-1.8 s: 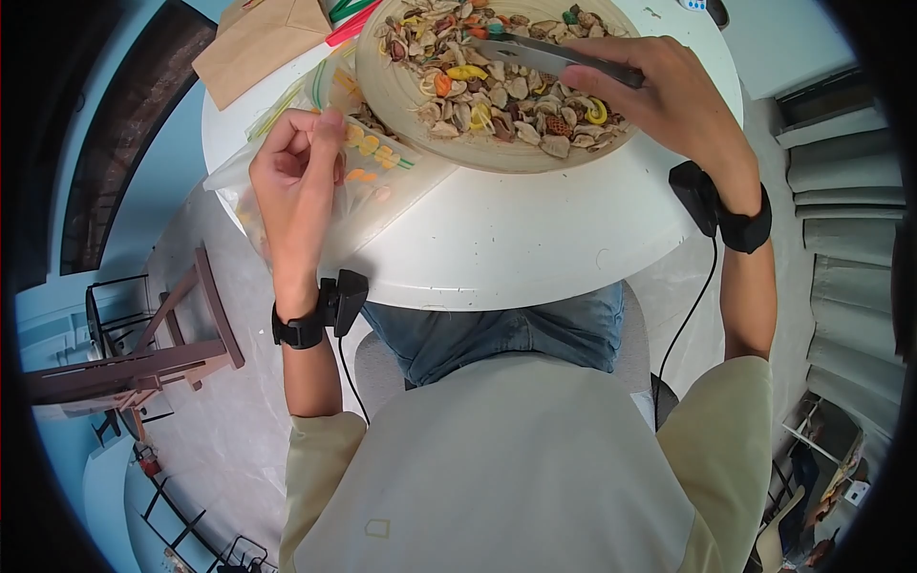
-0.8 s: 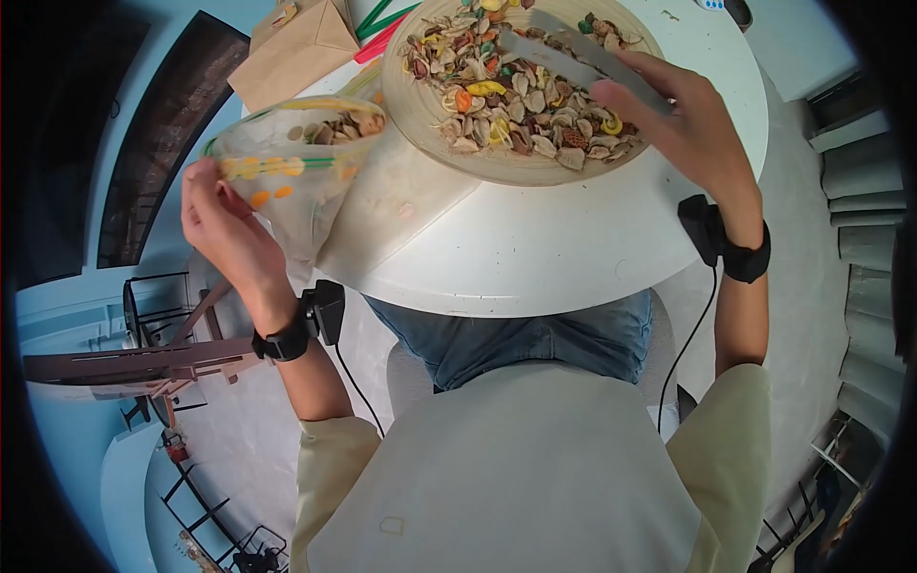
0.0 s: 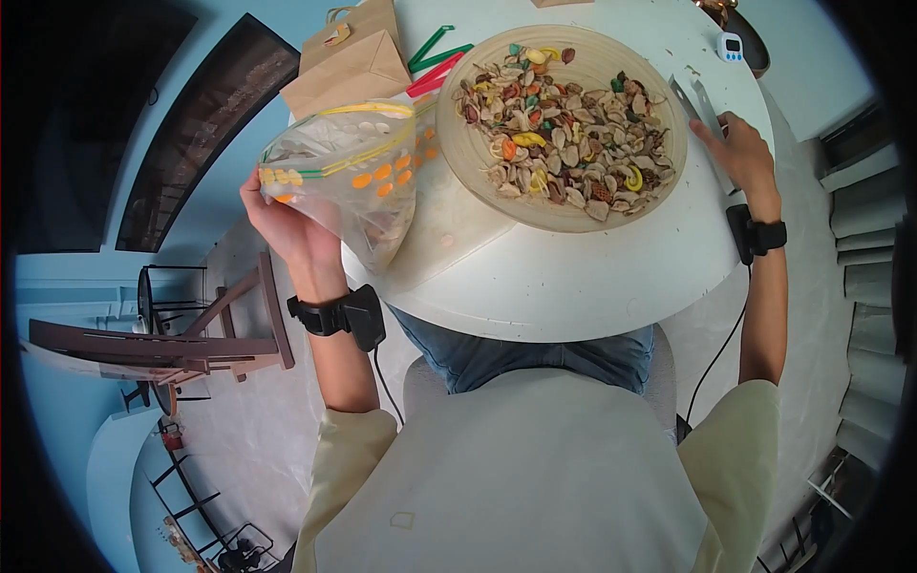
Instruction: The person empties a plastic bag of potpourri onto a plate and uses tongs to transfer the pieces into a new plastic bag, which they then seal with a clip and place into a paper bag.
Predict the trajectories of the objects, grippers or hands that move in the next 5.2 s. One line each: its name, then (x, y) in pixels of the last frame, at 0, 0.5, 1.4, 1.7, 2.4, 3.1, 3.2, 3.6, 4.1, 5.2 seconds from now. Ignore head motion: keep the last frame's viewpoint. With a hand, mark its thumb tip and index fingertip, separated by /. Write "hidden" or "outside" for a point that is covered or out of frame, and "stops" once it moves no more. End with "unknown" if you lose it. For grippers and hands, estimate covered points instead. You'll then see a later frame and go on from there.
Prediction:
clear zip bag with orange print: (355, 175) (346, 146) (375, 181) (375, 182) (363, 183) (362, 201) (364, 206) (368, 210) (334, 180) (344, 176)
red sealing clip: (434, 74) (434, 74) (434, 74) (434, 74) (434, 74) (434, 74) (434, 74) (434, 74) (434, 74) (403, 23)
left hand: (258, 168)/(279, 144) (230, 179)/(255, 161) (270, 204)/(297, 186) (309, 170)/(326, 150) (300, 204)/(289, 184) (325, 192)/(321, 164) (330, 194)/(328, 171) (325, 194)/(331, 181) (227, 216)/(240, 199) (250, 219)/(257, 203)
right hand: (694, 124)/(722, 125) (644, 84)/(663, 54) (405, 193)/(421, 176) (404, 191)/(423, 174) (427, 177)/(428, 144) (359, 202)/(365, 171) (360, 206)/(365, 177) (366, 197)/(363, 178) (412, 120)/(416, 89) (417, 41)/(399, 23)

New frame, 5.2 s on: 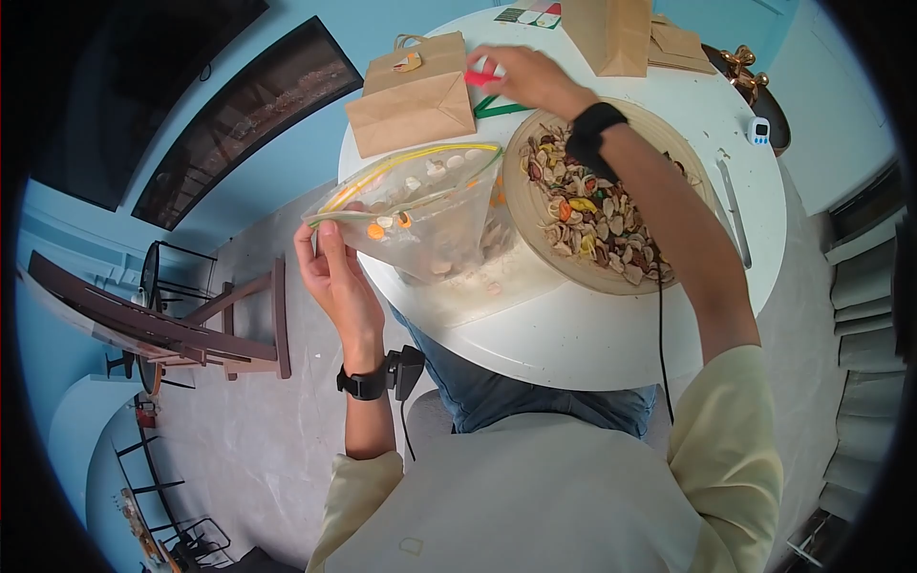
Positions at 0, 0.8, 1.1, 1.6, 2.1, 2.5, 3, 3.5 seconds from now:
clear zip bag with orange print: (423, 208) (416, 229) (417, 227) (419, 231) (421, 232) (422, 234) stops
red sealing clip: (483, 73) (479, 165) (464, 181) (472, 190) (475, 201) (482, 209) (474, 206) (463, 203)
left hand: (324, 226)/(330, 212) (318, 233)/(330, 224) (318, 235)/(331, 229) (317, 240)/(330, 231) (318, 246)/(330, 236) stops
right hand: (493, 93)/(479, 73) (506, 168)/(499, 141) (503, 178)/(518, 162) (510, 202)/(544, 176) (502, 209)/(528, 178) (506, 214)/(529, 181) (498, 223)/(520, 186) (475, 224)/(478, 189)

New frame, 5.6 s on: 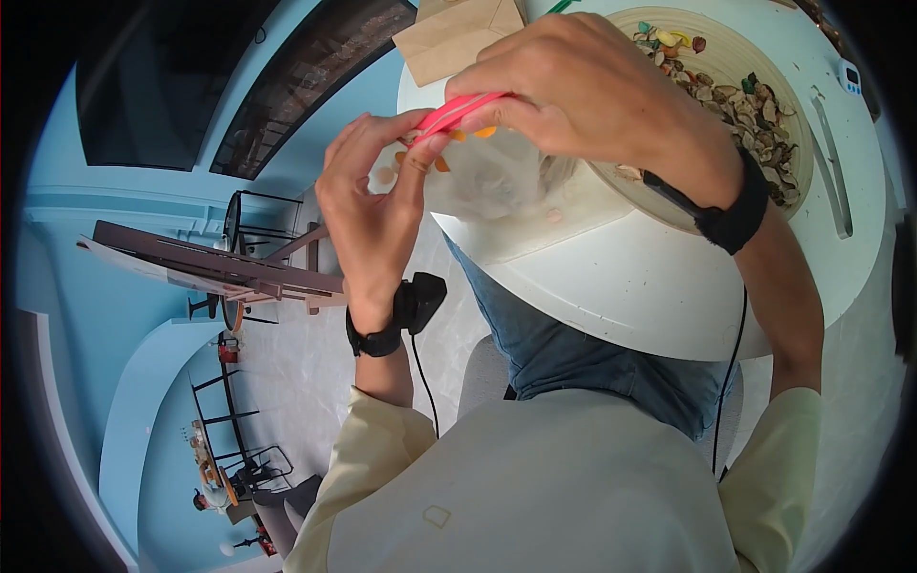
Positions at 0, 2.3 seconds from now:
red sealing clip: (461, 110) (482, 97)

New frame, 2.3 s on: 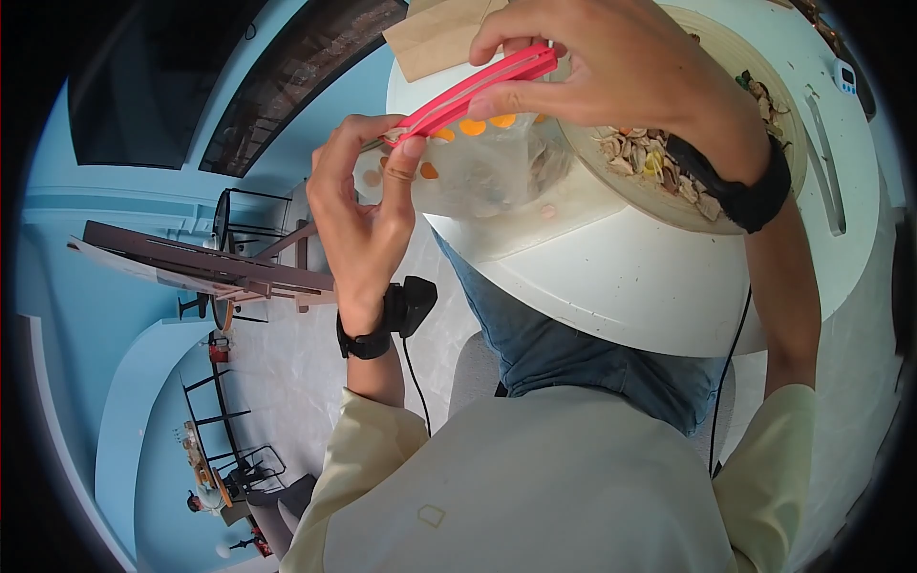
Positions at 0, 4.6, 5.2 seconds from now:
clear zip bag with orange print: (473, 155) (465, 127) (459, 156)
left hand: (426, 139)/(406, 130) (385, 92)/(370, 81) (385, 110)/(368, 103)

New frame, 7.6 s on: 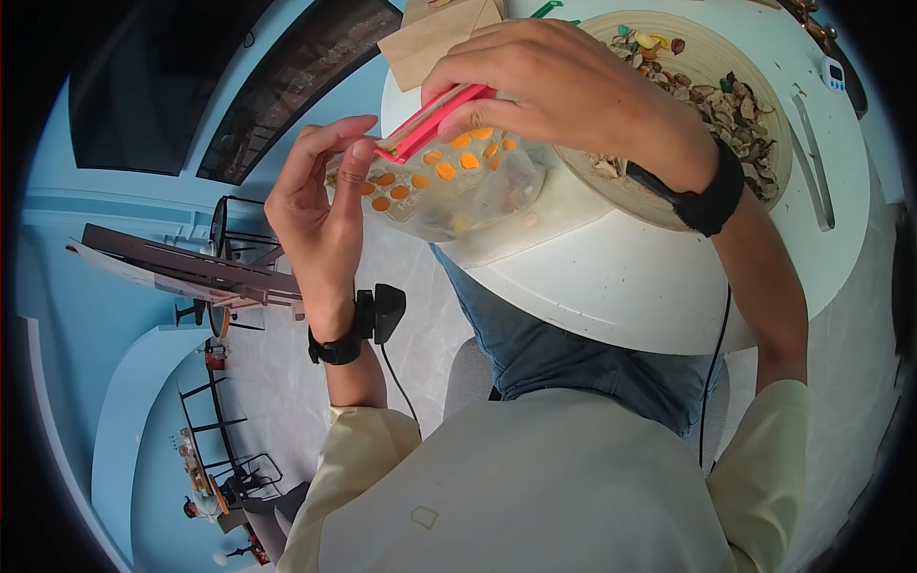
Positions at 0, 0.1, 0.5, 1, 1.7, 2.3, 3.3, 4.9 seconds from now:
clear zip bag with orange print: (450, 175) (450, 174) (455, 179) (455, 179) (464, 176) (465, 177) (466, 183) (470, 171)
red sealing clip: (437, 119) (442, 119) (432, 121) (413, 123) (430, 117) (447, 119) (437, 132) (454, 105)
left hand: (373, 142)/(369, 127) (374, 142)/(370, 127) (420, 148)/(401, 128) (401, 143)/(385, 136) (420, 143)/(393, 121) (380, 146)/(378, 135) (422, 164)/(396, 145) (410, 153)/(383, 151)
right hand: (451, 126)/(437, 95) (453, 126)/(437, 95) (451, 118)/(438, 93) (454, 111)/(433, 90) (459, 116)/(430, 94) (452, 113)/(432, 87) (435, 115)/(429, 89) unknown

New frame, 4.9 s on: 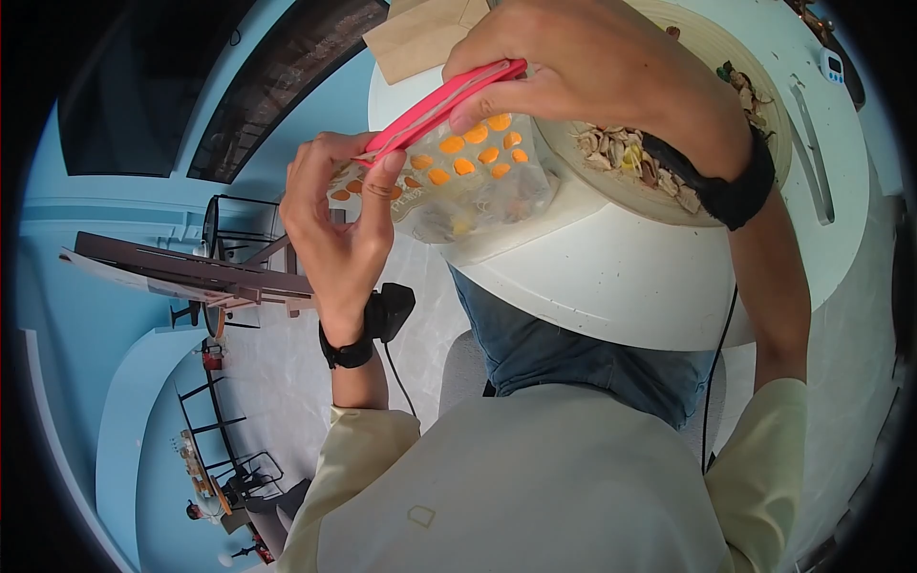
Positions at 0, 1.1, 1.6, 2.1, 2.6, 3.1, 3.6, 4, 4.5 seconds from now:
clear zip bag with orange print: (458, 169) (465, 168) (470, 165) (479, 164) (464, 156) (465, 166) (449, 167) (409, 149) (424, 135)
red sealing clip: (441, 106) (450, 102) (447, 97) (456, 100) outside outside (736, 103) (609, 270) (610, 264)
left hand: (400, 154)/(374, 152) (405, 141)/(391, 128) (410, 137)/(390, 119) (420, 150)/(384, 103) (399, 154)/(384, 132) (378, 159)/(368, 154) (360, 162)/(354, 151) (329, 147)/(322, 136) (343, 117)/(343, 114)

